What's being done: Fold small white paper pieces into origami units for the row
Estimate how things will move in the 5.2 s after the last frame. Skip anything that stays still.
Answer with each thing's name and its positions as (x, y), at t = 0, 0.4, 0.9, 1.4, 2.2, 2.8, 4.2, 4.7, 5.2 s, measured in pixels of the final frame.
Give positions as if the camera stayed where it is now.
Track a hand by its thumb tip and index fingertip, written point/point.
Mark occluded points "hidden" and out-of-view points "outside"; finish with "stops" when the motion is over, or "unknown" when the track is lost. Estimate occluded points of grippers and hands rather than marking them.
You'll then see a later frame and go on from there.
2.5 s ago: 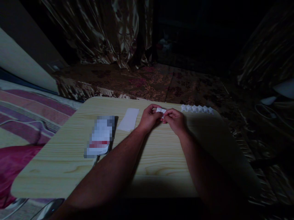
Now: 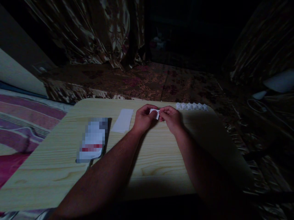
left hand: (158, 112)/(157, 108) (157, 112)/(157, 110) (158, 112)/(156, 111) (158, 113)/(156, 111) (158, 114)/(157, 112) (158, 114)/(156, 112) (158, 116)/(155, 109) (156, 114)/(151, 107) (157, 113)/(151, 106)

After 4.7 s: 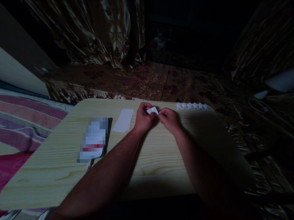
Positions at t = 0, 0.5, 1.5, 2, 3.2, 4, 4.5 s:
small folded white paper: (153, 111) (154, 109) (157, 108) (158, 109) (159, 109) (159, 108) (161, 112)
left hand: (156, 114)/(151, 107) (157, 113)/(151, 106) (159, 114)/(156, 116) (160, 114)/(156, 116) (161, 116)/(158, 118) (159, 115)/(156, 117) (162, 118)/(159, 119)
right hand: (159, 115)/(159, 115) (160, 114)/(160, 114) (160, 113)/(162, 114) (161, 114)/(161, 114) (160, 113)/(161, 114) (160, 114)/(161, 115) (161, 111)/(162, 110)

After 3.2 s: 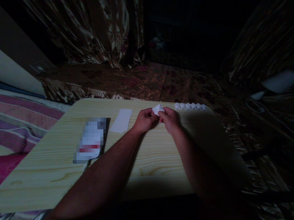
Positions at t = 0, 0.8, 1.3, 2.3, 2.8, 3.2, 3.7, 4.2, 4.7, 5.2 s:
small folded white paper: (158, 109) (157, 108) (159, 112) (155, 113) (154, 114) (154, 116) (157, 117) stops
left hand: (159, 117)/(156, 118) (158, 115)/(154, 117) (160, 118)/(157, 119) (153, 110)/(152, 108) (154, 109)/(154, 108) (155, 110)/(154, 109) (157, 114)/(156, 111) stops

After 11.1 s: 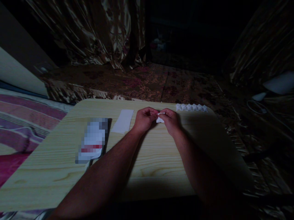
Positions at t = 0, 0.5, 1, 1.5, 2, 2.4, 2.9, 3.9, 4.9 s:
small folded white paper: (160, 118) (159, 114) (159, 114) (159, 117) (160, 118) (159, 119) (158, 116) (155, 113) (154, 111)
left hand: (159, 115)/(158, 114) (157, 113)/(155, 112) (156, 113)/(155, 112) (158, 114)/(156, 113) (158, 115)/(157, 113) (158, 115)/(158, 113) (157, 114)/(155, 111) (157, 115)/(156, 109) (157, 114)/(155, 106)

